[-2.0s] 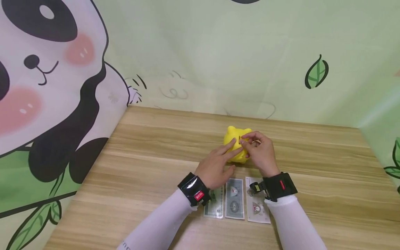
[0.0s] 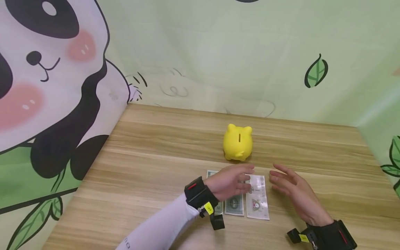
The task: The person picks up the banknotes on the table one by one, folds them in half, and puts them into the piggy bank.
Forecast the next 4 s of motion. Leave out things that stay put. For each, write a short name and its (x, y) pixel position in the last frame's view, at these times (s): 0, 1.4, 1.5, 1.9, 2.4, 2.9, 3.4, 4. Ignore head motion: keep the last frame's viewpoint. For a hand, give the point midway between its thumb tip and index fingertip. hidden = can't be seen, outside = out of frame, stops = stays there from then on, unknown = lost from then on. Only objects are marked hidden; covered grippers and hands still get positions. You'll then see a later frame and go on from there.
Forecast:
pale pink banknote: (257, 197) (257, 197) (256, 196) (256, 193) (258, 188) (254, 175) (246, 159) (240, 151)
left hand: (247, 165) (240, 167) (240, 167) (246, 169) (244, 164) (236, 153) (230, 147) (228, 145)
right hand: (266, 165) (264, 176) (264, 176) (265, 176) (268, 171) (255, 165) (246, 153) (241, 147)

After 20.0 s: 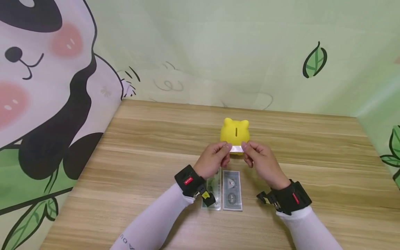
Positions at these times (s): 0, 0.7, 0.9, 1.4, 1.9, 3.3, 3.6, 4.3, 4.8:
pale pink banknote: (236, 149) (241, 143) (248, 144) (248, 145) (247, 145) (246, 131) (243, 127) stops
left hand: (225, 150) (226, 144) (226, 142) (231, 144) (233, 147) stops
right hand: (239, 149) (239, 145) (245, 145) (245, 146) (243, 146) (244, 124) (239, 121) (236, 121) (236, 117)

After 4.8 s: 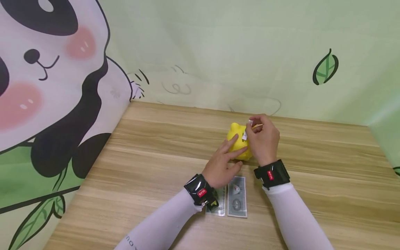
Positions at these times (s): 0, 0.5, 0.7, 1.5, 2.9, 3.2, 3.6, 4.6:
right hand: (243, 122) (242, 121) (239, 123) (235, 134) (237, 136) stops

